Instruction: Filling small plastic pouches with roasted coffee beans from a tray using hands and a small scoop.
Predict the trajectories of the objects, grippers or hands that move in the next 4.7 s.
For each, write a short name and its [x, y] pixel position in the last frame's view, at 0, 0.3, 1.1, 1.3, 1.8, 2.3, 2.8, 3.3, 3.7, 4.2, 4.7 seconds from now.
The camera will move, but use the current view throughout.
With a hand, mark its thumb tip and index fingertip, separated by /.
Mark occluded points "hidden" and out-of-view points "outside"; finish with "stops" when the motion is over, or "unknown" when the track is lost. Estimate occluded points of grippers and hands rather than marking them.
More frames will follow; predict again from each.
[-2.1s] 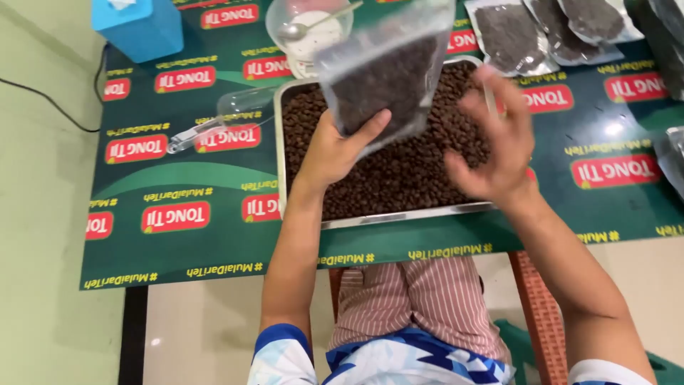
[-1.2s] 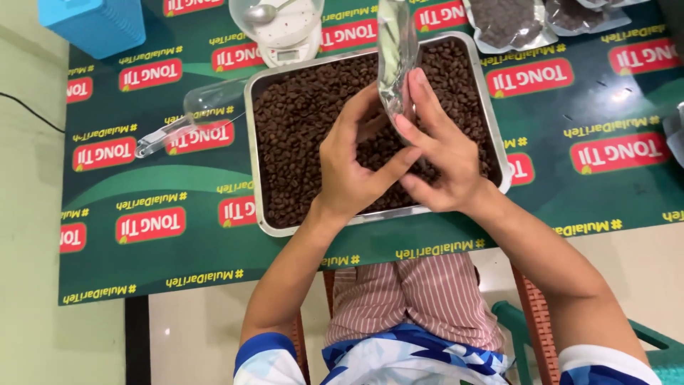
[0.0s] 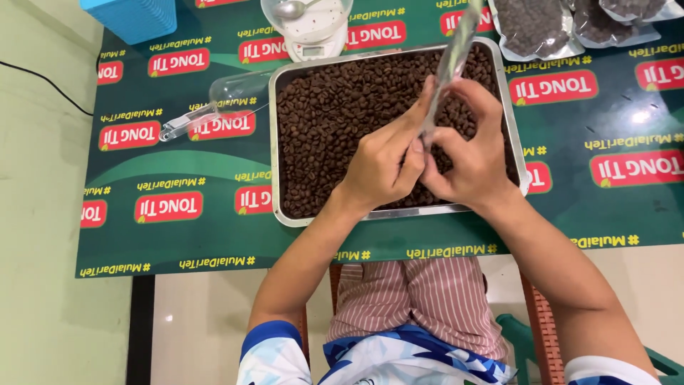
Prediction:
clear-front silver zip pouch: [449, 75] [438, 81] [439, 79] [430, 73] [437, 94] [384, 53] [436, 63] [447, 63] [457, 51] [465, 52] [483, 49]
left hand: [415, 141]/[432, 89] [424, 141]/[438, 113] [399, 81]/[387, 101] [409, 105]/[398, 13] [435, 123]/[406, 57] [400, 69]/[351, 50] [377, 71]/[368, 64] [398, 92]/[387, 96] [379, 74]/[379, 40] [404, 89]/[409, 76] [401, 85]/[403, 69]
right hand: [415, 146]/[429, 134] [437, 143]/[446, 149] [491, 63]/[502, 94] [477, 50]/[473, 77] [472, 25]/[463, 67] [416, 118]/[435, 48] [475, 82]/[486, 43] [497, 52]/[489, 37] [501, 66]/[508, 27] [510, 50]/[488, 34] [534, 34]/[523, 23]

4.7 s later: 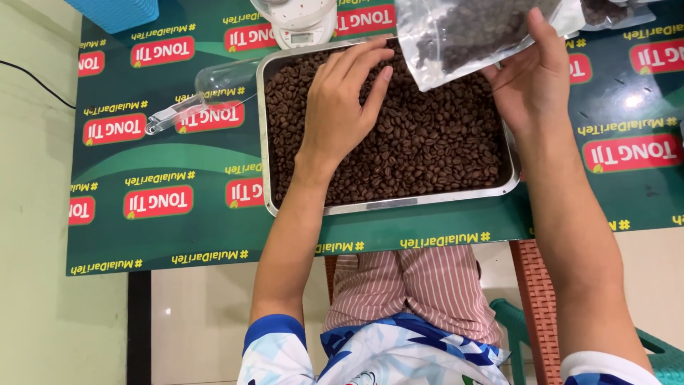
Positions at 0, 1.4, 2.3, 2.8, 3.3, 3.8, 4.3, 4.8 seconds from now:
clear-front silver zip pouch: [476, 32] [530, 24] [549, 20] [548, 18] [498, 7] [408, 46] [383, 54] [360, 51]
left hand: [391, 71]/[392, 54] [389, 74]/[390, 64] [386, 72]/[389, 63] [376, 64]/[378, 55] [273, 50]/[279, 68] [283, 64]/[279, 88] [286, 67]/[289, 78] [273, 64]/[277, 66]
right hand: [527, 15]/[516, 3] [568, 5]/outside outside [586, 2]/outside outside [431, 21]/[446, 4] [409, 24]/[415, 8] [387, 18]/outside

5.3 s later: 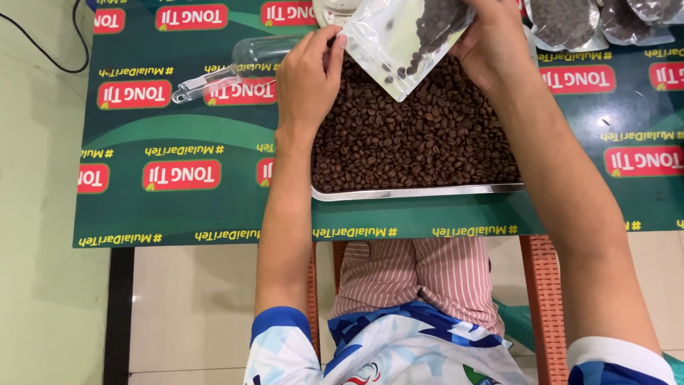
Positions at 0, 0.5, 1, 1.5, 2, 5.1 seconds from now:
clear-front silver zip pouch: [415, 34] [425, 38] [482, 31] [531, 44] [566, 56] hidden
left hand: [342, 39]/[340, 34] [351, 43]/[350, 39] [349, 42]/[350, 39] [359, 45]/[356, 48] [354, 43]/[351, 45] [330, 48]/[316, 75]
right hand: outside outside outside [606, 4]/outside [643, 26]/[636, 32] unknown

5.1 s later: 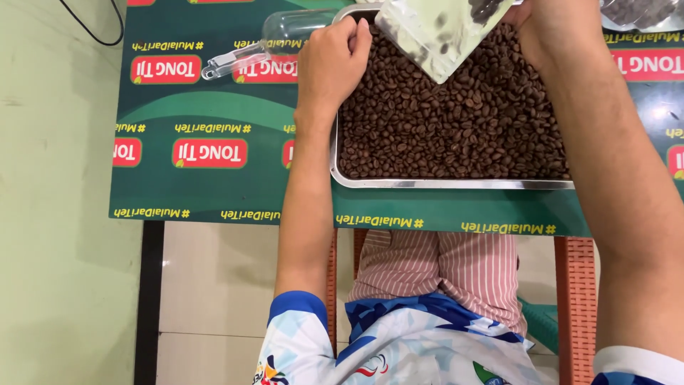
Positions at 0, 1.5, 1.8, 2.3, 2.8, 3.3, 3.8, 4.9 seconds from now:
clear-front silver zip pouch: hidden [449, 5] [467, 5] [443, 1] outside [547, 62] [522, 228] [676, 338]
left hand: [363, 25]/[346, 55] [424, 48]/outside [424, 48]/[395, 62] [421, 38]/[415, 26] [421, 36]/[415, 12] [440, 43]/[443, 0] [558, 241]/[581, 198] outside

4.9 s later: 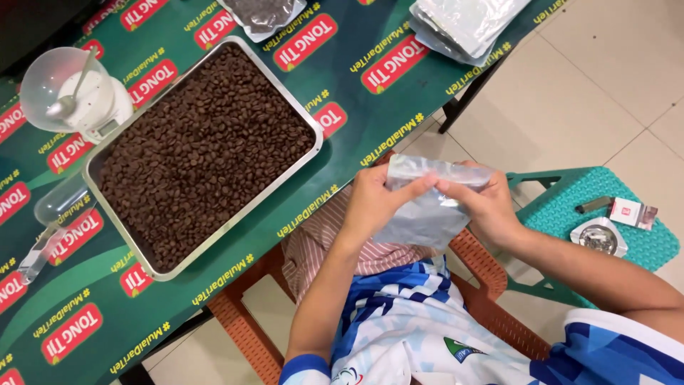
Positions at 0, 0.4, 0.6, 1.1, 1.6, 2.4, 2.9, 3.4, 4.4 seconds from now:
clear-front silver zip pouch: [430, 201] [439, 190] [437, 184] [458, 115] [473, 10] outside outside outside hidden
clear-front silver zip pouch: outside outside outside outside outside outside outside [335, 38] [181, 140]
left hand: [438, 185]/[425, 179] [444, 167]/[433, 177] [429, 150]/[403, 184] [429, 99]/[399, 62] [473, 76]/[479, 70] [347, 103]/[354, 101] [323, 123]/[327, 121] [304, 123]/[298, 108] [99, 154]/[33, 154]
right hand: [430, 184]/[445, 188] [448, 169]/[463, 180] [462, 165]/[462, 188] [482, 104]/[489, 115] outside [307, 4]/outside [297, 15]/[317, 26] [324, 50]/outside [205, 103]/[198, 86]

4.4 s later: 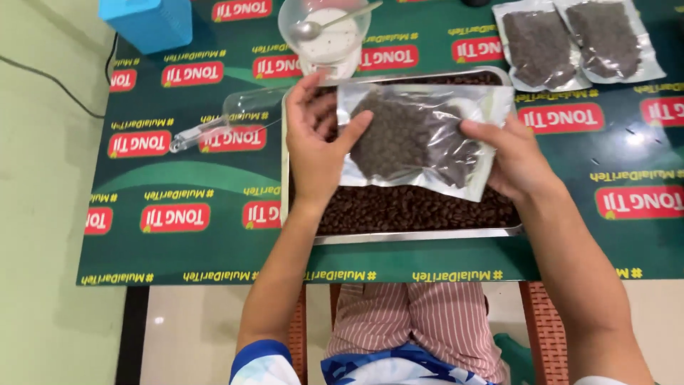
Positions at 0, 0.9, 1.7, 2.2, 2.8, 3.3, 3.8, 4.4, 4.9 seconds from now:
clear-front silver zip pouch: [421, 139] [415, 121] [420, 125] [413, 118] [417, 122] [416, 121] [415, 120] [413, 121] [417, 126]
left hand: [371, 113]/[318, 74] [439, 193]/[413, 124] [435, 179]/[415, 121] [428, 187]/[406, 166] [423, 170]/[420, 143] [422, 165]/[422, 139] [422, 165]/[421, 140] [423, 165]/[421, 141] [424, 166]/[427, 146]
right hand: [467, 122]/[463, 98] [430, 170]/[436, 116] [441, 153]/[434, 118] [422, 172]/[424, 151] [440, 163]/[433, 148] [437, 156]/[431, 151] [438, 155]/[430, 150] [439, 156]/[432, 152] [442, 158]/[432, 156]

